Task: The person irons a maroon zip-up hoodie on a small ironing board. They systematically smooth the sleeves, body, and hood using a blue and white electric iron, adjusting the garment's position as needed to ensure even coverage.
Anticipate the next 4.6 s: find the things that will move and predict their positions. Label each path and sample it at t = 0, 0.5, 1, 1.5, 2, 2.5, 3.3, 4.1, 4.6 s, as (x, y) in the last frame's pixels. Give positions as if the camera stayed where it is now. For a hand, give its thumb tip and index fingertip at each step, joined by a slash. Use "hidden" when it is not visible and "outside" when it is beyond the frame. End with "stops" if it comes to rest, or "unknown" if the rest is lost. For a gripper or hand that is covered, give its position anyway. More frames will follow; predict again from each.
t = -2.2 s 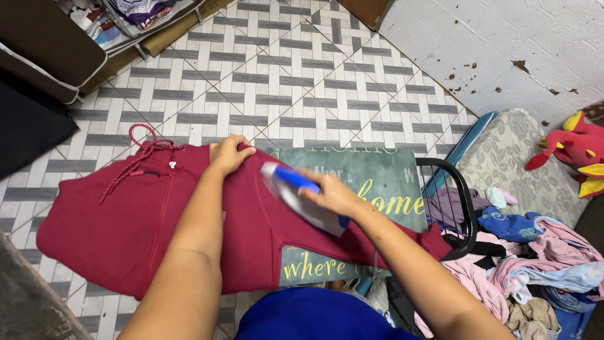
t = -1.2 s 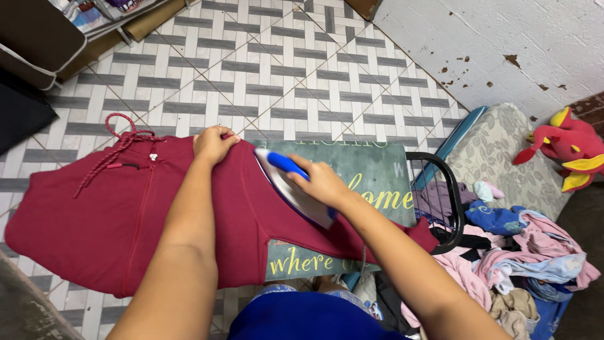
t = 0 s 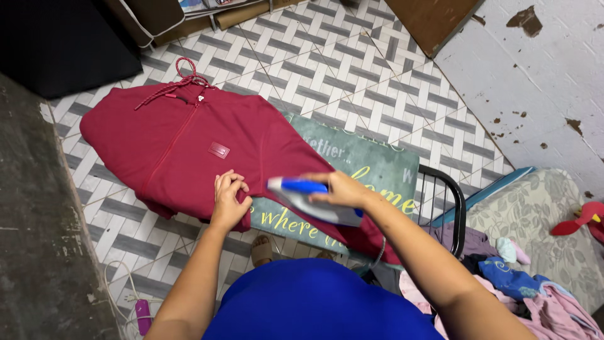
blue and white electric iron: (314, 199) (312, 178) (324, 172) (286, 184) (284, 189) (303, 191) (328, 192) (379, 201) (441, 200)
left hand: (248, 197)/(245, 191) (247, 192)/(244, 186) (256, 187)/(244, 190) (252, 186)/(251, 159) (251, 184)/(249, 156) (251, 185)/(249, 157) (290, 180)/(289, 153) (304, 185)/(291, 154) (383, 227)/(383, 193)
right hand: (310, 202)/(297, 177) (304, 170)/(308, 147) (317, 157)/(329, 137) (276, 162)/(273, 142) (281, 173)/(275, 157) (304, 175)/(298, 163) (328, 177)/(328, 155) (387, 189)/(386, 168) (456, 193)/(466, 171)

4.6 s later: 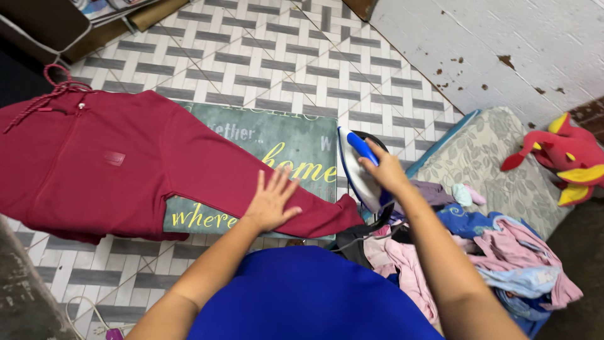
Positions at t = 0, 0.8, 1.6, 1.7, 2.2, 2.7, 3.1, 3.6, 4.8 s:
blue and white electric iron: (363, 170) (364, 173) (364, 173) (364, 173) (364, 173) (364, 173) (350, 166) (282, 192) (229, 165)
maroon zip-up hoodie: (102, 165) (118, 171) (91, 165) (84, 169) stops
left hand: (300, 210)/(295, 177) (180, 182)/(176, 176) (67, 161)/(76, 148) (71, 159)/(80, 146) (96, 170)/(106, 158) (250, 201)/(241, 169) (278, 203)/(278, 172) (197, 176)/(183, 151) (176, 181)/(158, 154)
right hand: (361, 160)/(369, 138) (256, 172)/(264, 167) (195, 152)/(195, 130) (201, 202)/(195, 172) (297, 204)/(283, 182) (316, 211)/(305, 181) (349, 162)/(359, 143) (267, 189)/(266, 168) (204, 157)/(207, 140)

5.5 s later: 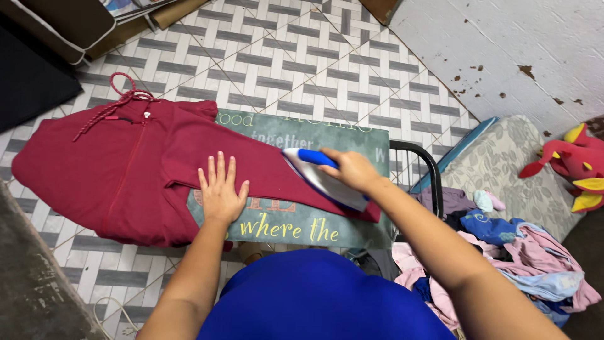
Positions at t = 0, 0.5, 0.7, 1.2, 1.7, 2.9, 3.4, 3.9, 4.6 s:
blue and white electric iron: (325, 177) (348, 207) (316, 198) (321, 203) (327, 203) (381, 212) (384, 216) (384, 203) (321, 185)
left hand: (247, 183)/(232, 157) (248, 189)/(237, 165) (246, 190)/(237, 168) (241, 188)/(237, 166) (235, 186)/(232, 166) (340, 198)/(336, 170) (340, 198)/(337, 170) (338, 200)/(333, 170) (275, 187)/(268, 161)
right hand: (321, 169)/(321, 150) (349, 203)/(348, 187) (312, 195)/(313, 179) (318, 201)/(317, 185) (324, 202)/(322, 186) (400, 203)/(396, 182) (407, 205)/(404, 186) (405, 189)/(403, 173) (331, 167)/(335, 148)

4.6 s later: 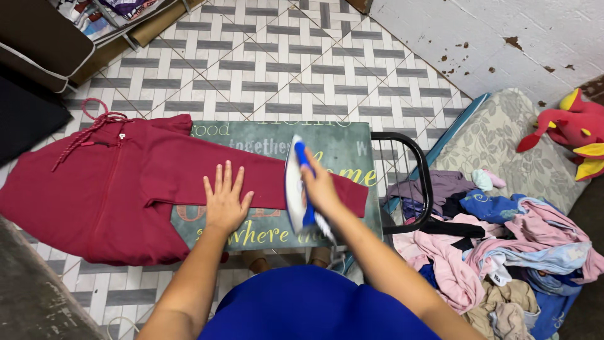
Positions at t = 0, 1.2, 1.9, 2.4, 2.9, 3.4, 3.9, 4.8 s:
blue and white electric iron: (300, 185) (253, 172) (229, 190) (311, 208) (318, 192) (323, 183) (320, 174) (394, 216)
left hand: (251, 193)/(241, 167) (220, 191)/(217, 166) (205, 187)/(198, 161) (208, 186)/(199, 159) (286, 198)/(287, 170) (287, 196)/(286, 167) (286, 199)/(286, 167) (345, 219)/(334, 180)
right hand: (302, 168)/(305, 148) (250, 153)/(252, 135) (228, 171)/(227, 150) (321, 192)/(324, 174) (328, 172)/(331, 154) (332, 164)/(334, 151) (324, 156)/(325, 141) (404, 204)/(400, 184)

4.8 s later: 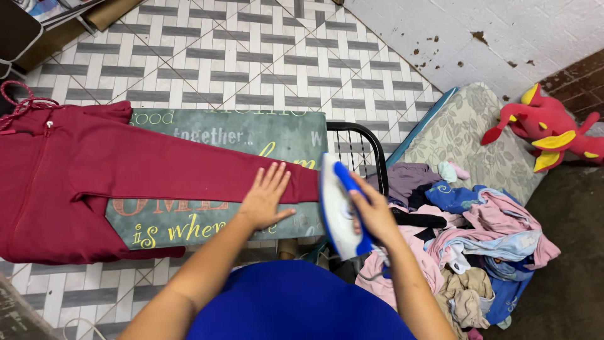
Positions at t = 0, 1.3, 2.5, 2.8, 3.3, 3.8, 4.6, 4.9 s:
blue and white electric iron: (343, 207) (382, 184) (311, 166) (226, 202) (202, 198) (212, 196) (271, 181) (274, 209)
maroon zip-up hoodie: (68, 181) (70, 177) (83, 179) stops
left hand: (297, 211)/(287, 170) (316, 184)/(315, 174) (173, 163)/(171, 162) (175, 179)/(168, 164) (172, 186)/(170, 165) stops
right hand: (351, 194)/(350, 174) (401, 172)/(407, 156) (316, 156)/(322, 133) (223, 189)/(220, 163) (198, 187)/(195, 161) (207, 183)/(206, 159) (271, 161)/(273, 144) (274, 197)/(272, 175)

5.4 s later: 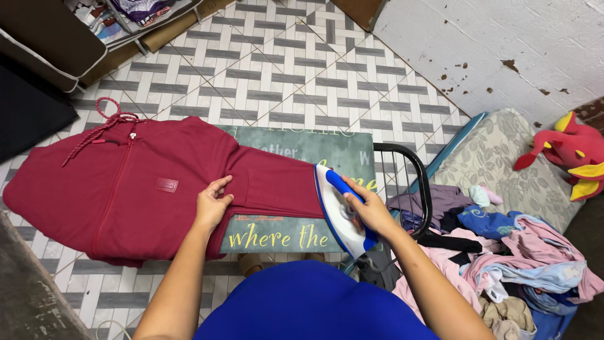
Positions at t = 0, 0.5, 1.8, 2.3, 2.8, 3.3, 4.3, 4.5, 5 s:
blue and white electric iron: (343, 210) (346, 183) (183, 200) (105, 218) (113, 217) (171, 186) (243, 164) (240, 172) (203, 197)
maroon zip-up hoodie: (145, 189) (140, 189) (123, 194) (97, 196) (97, 196) (97, 196) (108, 192) (101, 191) (94, 193)
left hand: (233, 196)/(231, 176) (181, 190)/(174, 164) (99, 193)/(90, 180) (77, 218)/(61, 203) (79, 218)/(62, 203) (79, 218)/(62, 204) (147, 179)/(137, 171) (127, 182)/(121, 180) (99, 186)/(90, 178)
right hand: (346, 195)/(343, 176) (348, 165)/(351, 149) (182, 188)/(172, 168) (83, 202)/(78, 182) (100, 201)/(95, 183) (159, 168)/(155, 152) (248, 142)/(247, 125) (243, 152)/(241, 134) (201, 186)/(197, 161)

